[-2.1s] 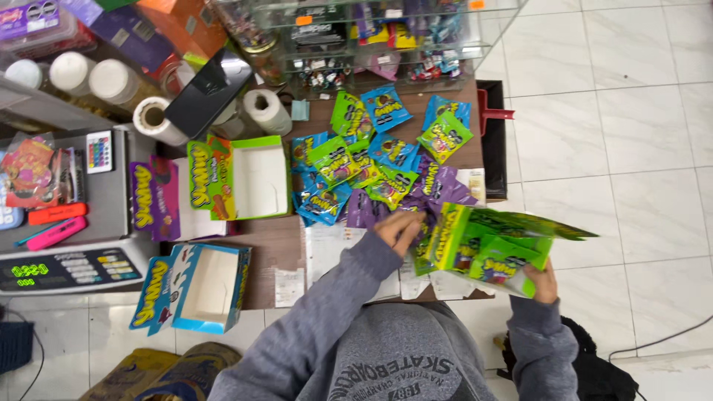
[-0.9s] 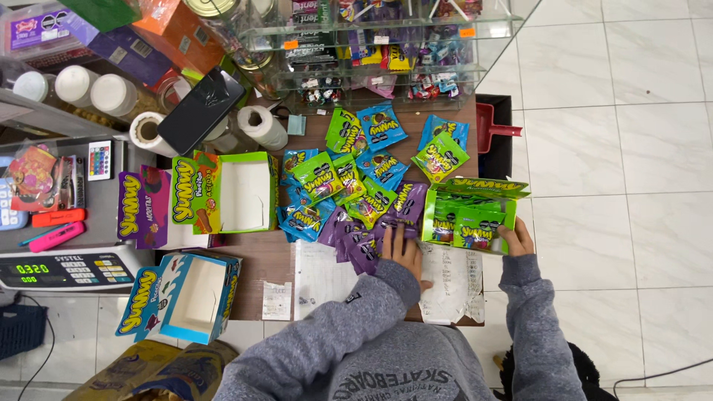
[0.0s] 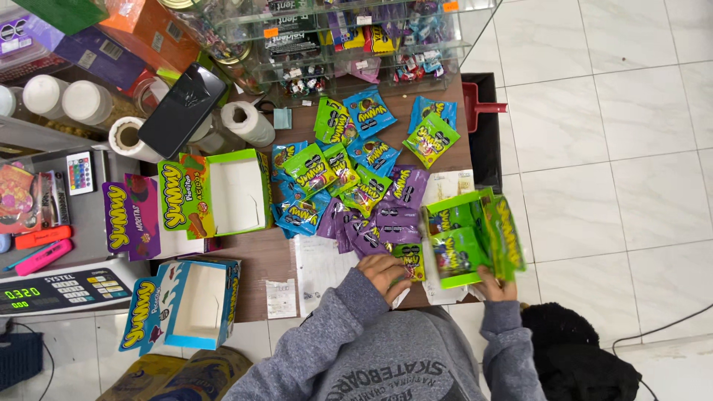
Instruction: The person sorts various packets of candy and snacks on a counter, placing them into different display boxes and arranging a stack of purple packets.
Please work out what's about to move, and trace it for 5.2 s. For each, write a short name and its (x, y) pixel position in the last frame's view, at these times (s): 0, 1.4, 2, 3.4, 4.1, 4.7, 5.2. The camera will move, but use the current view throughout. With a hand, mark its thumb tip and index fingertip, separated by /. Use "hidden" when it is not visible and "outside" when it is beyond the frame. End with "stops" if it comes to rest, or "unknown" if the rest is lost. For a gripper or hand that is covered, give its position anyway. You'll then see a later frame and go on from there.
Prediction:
green Yummy display box filled with packets: (462, 237) (424, 259) stops
blue Yummy display box: (195, 303) (195, 301) (288, 287) (294, 294) stops
blue Yummy candy packet: (374, 155) (374, 155) (374, 155) (356, 212) (334, 220) (328, 239) (328, 279)
blue Yummy candy packet: (369, 111) (369, 111) (369, 111) (369, 111) (384, 114) (330, 267) (307, 306)
left hand: (412, 283)/(406, 273) (259, 299)/(223, 288) (285, 324)/(297, 320) (337, 233)/(321, 197) (318, 247)/(306, 218) (315, 261)/(319, 244) (303, 308)/(298, 287)
right hand: (472, 265)/(494, 253) (365, 300)/(365, 282) (363, 298)/(359, 281) (360, 220)/(360, 212) (375, 120)/(403, 118) (342, 257)/(341, 242) (329, 292)/(331, 258)

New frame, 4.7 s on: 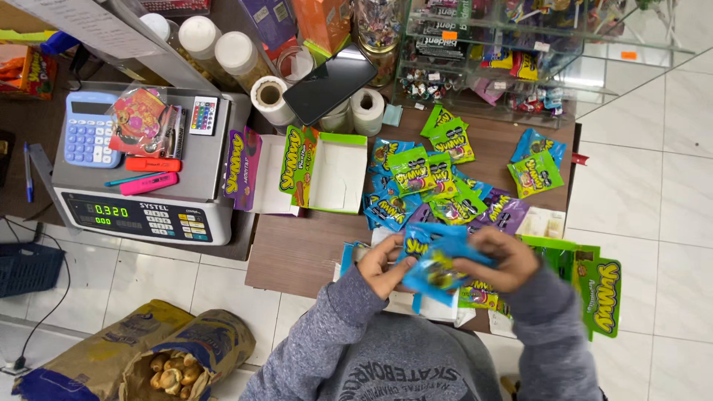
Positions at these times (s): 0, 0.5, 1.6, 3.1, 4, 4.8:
blue Yummy candy packet: (421, 242) (408, 280) (383, 249) (381, 259) (381, 259) hidden
blue Yummy candy packet: (443, 270) (391, 300) (379, 255) hidden hidden hidden
blue Yummy candy packet: (539, 146) (539, 146) (539, 146) (528, 154) (509, 163) (418, 290)
blue Yummy candy packet: (389, 154) (389, 154) (389, 154) (411, 157) (423, 142) (414, 279)
left hand: (414, 259)/(418, 245) (394, 301)/(389, 279) (360, 242)/(361, 243) (399, 173)/(402, 144) (415, 144)/(405, 140) (383, 275)/(383, 274)
right hand: (453, 263)/(458, 249) (406, 293)/(413, 260) (382, 256)/(384, 256) (510, 160)/(532, 158) (514, 167)/(520, 158) (420, 292)/(423, 256)

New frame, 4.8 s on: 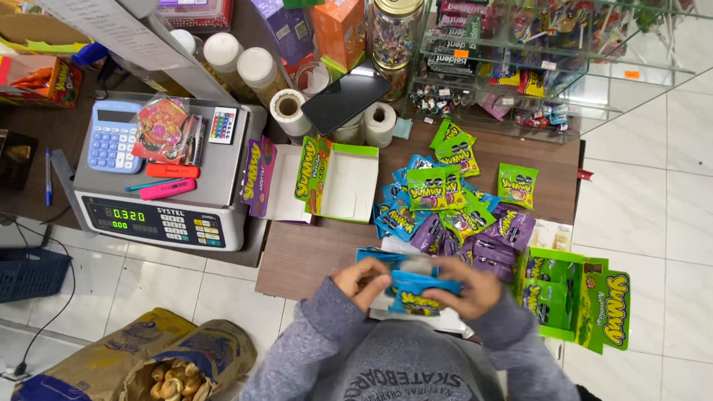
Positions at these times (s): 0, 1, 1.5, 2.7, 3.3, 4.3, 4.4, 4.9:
blue Yummy candy packet: (423, 294) (408, 267) (408, 267) (408, 267) hidden hidden hidden hidden
blue Yummy candy packet: (419, 283) (389, 260) hidden hidden hidden hidden hidden hidden
bunch of blue Yummy candy packets: (398, 218) (398, 218) (415, 211) (452, 192) (430, 276) (385, 266) stops
green Yummy candy packet: (428, 188) (428, 188) (440, 186) (481, 172) stops
left hand: (389, 279)/(389, 278) (409, 302)/(408, 297) (408, 221)/(400, 199) (439, 206)/(436, 162) (413, 243)/(417, 261) (360, 276)/(372, 251) (362, 278)/(372, 251) (381, 225)/(370, 226)
right hand: (425, 296)/(428, 260) (459, 245)/(455, 242) (428, 193)/(458, 164) (452, 193)/(465, 185) (436, 278)/(447, 265) (384, 272)/(377, 270) (380, 269)/(376, 260) (456, 246)/(451, 244)

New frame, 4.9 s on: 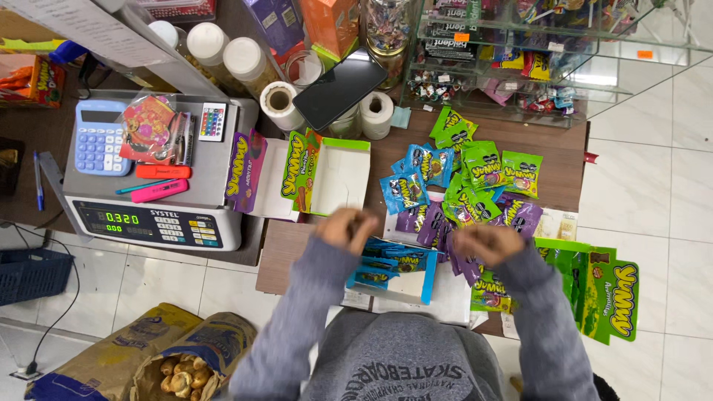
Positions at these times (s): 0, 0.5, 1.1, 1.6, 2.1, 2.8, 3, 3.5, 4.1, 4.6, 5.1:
bunch of blue Yummy candy packets: (417, 177) (413, 177) (418, 180) (446, 244) (438, 279) (466, 293) (463, 290) (404, 288) (407, 271) (417, 271) (417, 271)
left hand: (382, 223)/(372, 225) (401, 198)/(399, 174) (401, 186)/(401, 176) (405, 215)/(403, 212) (416, 269)/(418, 236) (405, 274)/(404, 272) (404, 275)/(403, 273) (379, 271)/(387, 259) (386, 276)/(386, 279) (385, 293)/(382, 291) (442, 195)/(434, 200)
right hand: (460, 242)/(454, 239) (423, 177)/(417, 146) (420, 181)/(431, 169) (455, 241)/(465, 226) (442, 249)/(445, 269) (473, 274)/(472, 276) (470, 278)/(470, 280) (412, 290)/(407, 286) (403, 290)/(410, 285) (389, 305)/(398, 286) (503, 219)/(502, 224)

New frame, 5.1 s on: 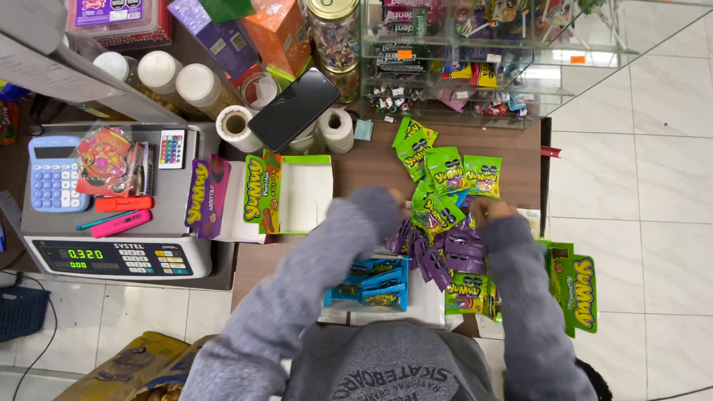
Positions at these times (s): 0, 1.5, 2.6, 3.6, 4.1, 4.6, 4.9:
green Yummy display box filled with packets: (554, 278) (554, 278) (554, 278) (529, 279) (532, 286) (543, 296) (532, 303)
blue Yummy display box: (370, 285) (370, 285) (365, 279) (366, 285) (362, 294) (339, 304) (317, 308)
bunch of blue Yummy candy packets: (382, 286) hidden hidden (376, 288) (374, 294) (355, 306) (340, 309)
blue Yummy candy packet: (461, 198) (383, 290) (357, 288) (340, 289) (338, 300) (316, 314) (299, 322)
left hand: (401, 205)/(395, 210) (344, 285)/(356, 276) (347, 283)/(328, 264) (326, 287)/(325, 272) (333, 302)/(327, 270) (310, 317)/(308, 281) (290, 329)/(297, 292)
right hand: (469, 220)/(469, 226) (389, 291)/(393, 270) (368, 294)/(372, 290) (521, 313)/(531, 321) (542, 321)/(551, 314) (567, 333)/(565, 326) (565, 344)/(572, 305)

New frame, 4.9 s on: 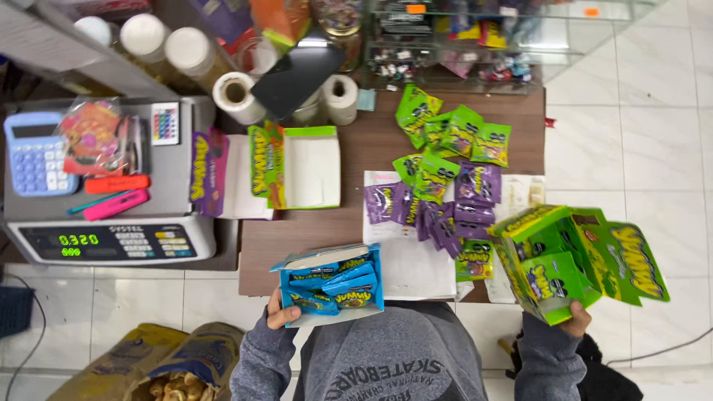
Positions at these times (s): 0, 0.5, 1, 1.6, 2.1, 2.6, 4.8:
green Yummy display box filled with packets: (546, 265) (465, 257) (435, 269) (394, 289) (394, 279) (392, 283) hidden
blue Yummy display box: (331, 284) (316, 278) (318, 289) (309, 278) (305, 271) (307, 273) (259, 316)
bunch of blue Yummy candy packets: (350, 286) (337, 277) (339, 287) (326, 278) (322, 275) (324, 277) (279, 308)
blue Yummy candy packet: (310, 301) (296, 301) (300, 308) (287, 289) (284, 279) (286, 281) (249, 345)
left hand: (301, 308)/(305, 271) (285, 312)/(287, 268) (292, 315)/(283, 277) (282, 290)/(272, 249) (273, 276)/(267, 259) (276, 272)/(268, 256) (223, 351)/(198, 299)
right hand: (575, 304)/(580, 267) (513, 276)/(504, 238) (464, 271)/(459, 247) (423, 278)/(425, 249) (425, 273)/(440, 261) (406, 150)/(417, 122) unknown

